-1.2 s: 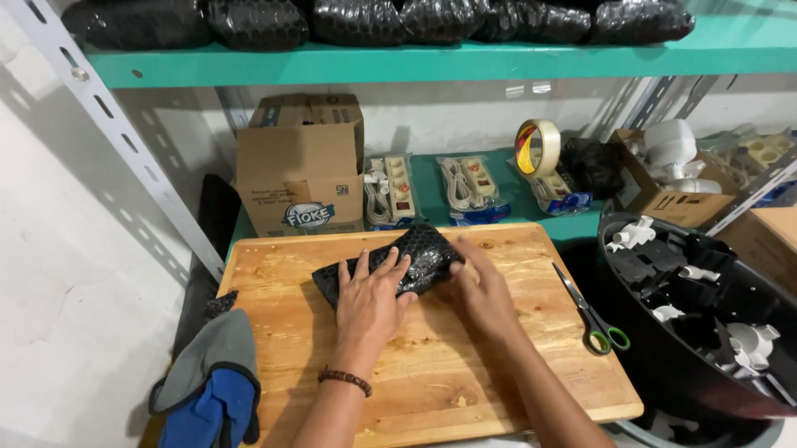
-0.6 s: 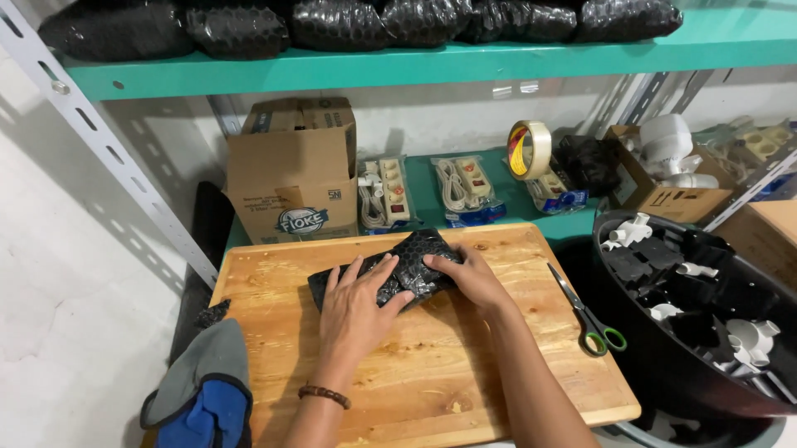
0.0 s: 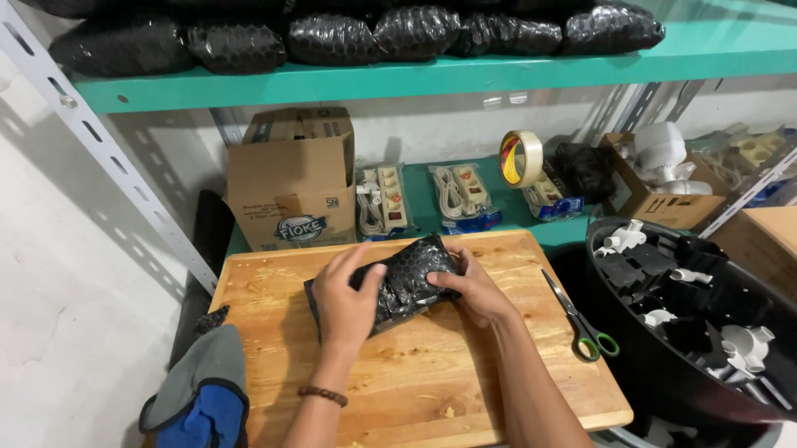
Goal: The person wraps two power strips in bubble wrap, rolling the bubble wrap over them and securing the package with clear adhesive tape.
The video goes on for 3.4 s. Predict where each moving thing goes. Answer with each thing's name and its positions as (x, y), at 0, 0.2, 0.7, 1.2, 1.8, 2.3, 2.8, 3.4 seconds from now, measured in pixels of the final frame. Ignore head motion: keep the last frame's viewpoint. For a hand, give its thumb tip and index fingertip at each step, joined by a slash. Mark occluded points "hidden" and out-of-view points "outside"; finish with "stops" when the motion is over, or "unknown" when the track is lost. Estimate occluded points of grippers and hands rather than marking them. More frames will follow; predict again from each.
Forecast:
black bubble-wrapped package: (385, 287) (384, 298) (379, 296) (411, 289) (517, 281) (734, 208) outside outside
left hand: (383, 266)/(371, 243) (331, 279)/(309, 269) (322, 305)/(298, 298) (344, 301)/(322, 287) (503, 297)/(485, 272) (753, 249)/(660, 179) outside/(776, 48) (750, 49)/(701, 13)
right hand: (427, 279)/(440, 249) (432, 286)/(426, 250) (432, 284)/(430, 250) (461, 310)/(464, 262) (609, 367)/(629, 276) outside outside (758, 10)/(742, 24)

